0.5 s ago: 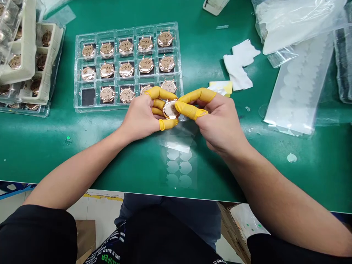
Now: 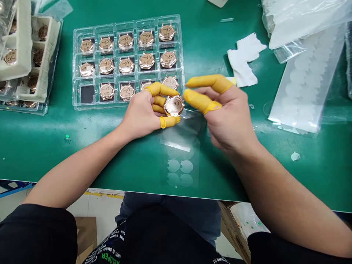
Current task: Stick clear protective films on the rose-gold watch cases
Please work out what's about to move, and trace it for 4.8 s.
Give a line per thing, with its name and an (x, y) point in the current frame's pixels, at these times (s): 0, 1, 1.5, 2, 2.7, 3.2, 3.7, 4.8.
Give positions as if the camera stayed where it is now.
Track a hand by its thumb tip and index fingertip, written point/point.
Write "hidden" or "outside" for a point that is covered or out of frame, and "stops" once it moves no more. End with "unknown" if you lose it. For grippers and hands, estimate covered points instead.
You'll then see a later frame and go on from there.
rose-gold watch case: (174, 106) (176, 109) (175, 85) (85, 97) stops
rose-gold watch case: (87, 70) (87, 70) (87, 70) (87, 70) (167, 101) (173, 107) (168, 107) (175, 107)
clear sheet of protective films: (180, 154) (175, 148) (169, 155) (168, 156) (166, 157) (163, 152) (167, 152) (180, 149)
small white wiping cloth: (231, 81) (231, 81) (231, 81) (231, 81) (231, 81) (231, 81) (167, 104) (212, 78)
right hand: (184, 95)/(185, 89) (174, 99)/(180, 110) (163, 86)/(166, 74) (87, 79)/(82, 77) (153, 103)/(165, 83) (176, 105)/(185, 91) (179, 101)/(179, 100) (186, 106)/(184, 101)

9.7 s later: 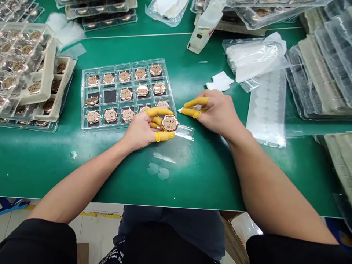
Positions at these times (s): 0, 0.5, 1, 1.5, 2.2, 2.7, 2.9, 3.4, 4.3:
clear sheet of protective films: (168, 154) (168, 156) (170, 152) (177, 152) (173, 157) (172, 157) (172, 157) (172, 157) (169, 160)
small white wiping cloth: (184, 111) (165, 123) (176, 112) (193, 103) stops
right hand: (183, 110)/(188, 106) (166, 126)/(171, 124) (173, 115)/(176, 112) (183, 124)/(186, 118) (169, 123)/(174, 121) (166, 121)/(173, 122) (165, 120)/(173, 122) (166, 119)/(173, 121) (167, 122)/(173, 113)

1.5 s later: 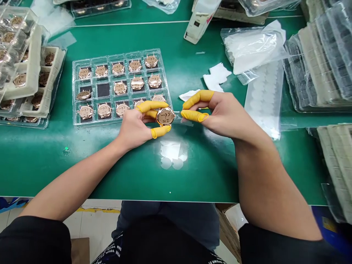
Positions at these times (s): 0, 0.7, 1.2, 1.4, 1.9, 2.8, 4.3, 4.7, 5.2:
rose-gold watch case: (165, 117) (165, 115) (164, 116) (164, 116) (164, 116) (165, 116) (103, 92) stops
rose-gold watch case: (120, 88) (120, 88) (120, 88) (120, 88) (120, 88) (120, 88) (116, 90) (165, 122) (164, 117)
clear sheet of protective films: (172, 147) (168, 152) (168, 152) (168, 152) (168, 152) (164, 155) (163, 158) (160, 156) (166, 150)
left hand: (168, 131)/(166, 107) (167, 131)/(167, 107) (168, 131)/(168, 108) (168, 131)/(168, 109) (170, 131)/(168, 108) (169, 131)/(168, 109) (164, 131)/(172, 126) (170, 134)/(172, 111) (168, 131)/(167, 110)
right hand: (179, 118)/(181, 112) (164, 117)/(169, 115) (161, 115)/(168, 116) (160, 115)/(168, 116) (161, 114)/(169, 115) (161, 116)/(168, 107) (118, 92)/(122, 82) (155, 127)/(164, 111) (185, 98)/(187, 96)

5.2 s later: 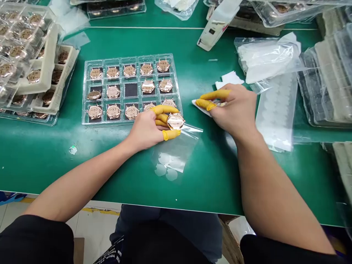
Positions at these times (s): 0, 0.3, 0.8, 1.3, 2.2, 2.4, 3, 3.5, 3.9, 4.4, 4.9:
rose-gold watch case: (175, 122) (174, 120) (174, 119) (180, 128) (180, 130) (182, 133) (175, 121) stops
clear sheet of protective films: (174, 155) (174, 155) (177, 151) (184, 157) (187, 160) (189, 158) (181, 155) (180, 155) (180, 154) (181, 150) (172, 158)
small white wiping cloth: (200, 105) (186, 119) (200, 108) (204, 105) stops
left hand: (178, 137)/(178, 115) (179, 135)/(177, 113) (177, 133)/(176, 110) (178, 139)/(185, 119) (181, 143)/(185, 120) (182, 146)/(186, 124) (179, 136)/(180, 111) (180, 136)/(181, 113) (180, 136)/(181, 113) (180, 135)/(180, 112) (181, 135)/(178, 112)
right hand: (196, 104)/(198, 102) (175, 120)/(177, 118) (186, 109)/(186, 105) (187, 122)/(185, 120) (189, 123)/(185, 124) (188, 117)/(184, 117) (179, 119)/(182, 121) (177, 119)/(180, 121) (175, 119)/(181, 121) (202, 99)/(206, 106) (166, 124)/(174, 122)

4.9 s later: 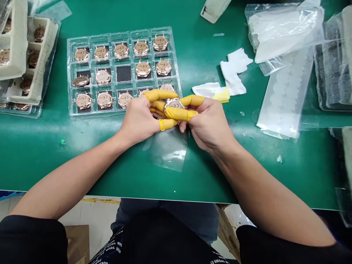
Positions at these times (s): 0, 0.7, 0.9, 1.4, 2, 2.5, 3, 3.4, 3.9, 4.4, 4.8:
rose-gold watch case: (174, 108) (172, 104) (172, 107) (174, 110) (124, 73) (122, 76) (121, 77) (122, 76) (121, 77) (122, 72) (122, 72)
left hand: (179, 124)/(177, 97) (181, 123)/(175, 95) (180, 123)/(175, 95) (175, 125)/(178, 99) (169, 123)/(184, 120) (173, 124)/(180, 123) (171, 124)/(176, 126) (172, 124)/(176, 127) (170, 124)/(176, 127) (174, 123)/(183, 121) (175, 123)/(183, 119)
right hand: (163, 111)/(172, 109) (174, 112)/(179, 105) (174, 112)/(178, 102) (173, 112)/(179, 105) (121, 69)/(123, 65) (112, 84)/(106, 81) (114, 83)/(107, 81) (111, 85)/(106, 81) (110, 86)/(105, 82) (139, 71)/(137, 68) (141, 79)/(140, 69)

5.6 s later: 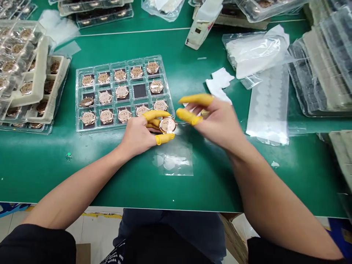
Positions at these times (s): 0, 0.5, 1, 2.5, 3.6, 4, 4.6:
clear sheet of protective films: (175, 155) (175, 157) (175, 158) (174, 158) (175, 156) (169, 162) (164, 165)
small white wiping cloth: (193, 110) (167, 129) (167, 131) (195, 109) stops
right hand: (173, 115)/(177, 107) (165, 124)/(168, 123) (165, 125)/(170, 124) (168, 124)/(171, 125) (201, 96)/(199, 107) (163, 128)/(170, 117) (166, 119)/(170, 117)

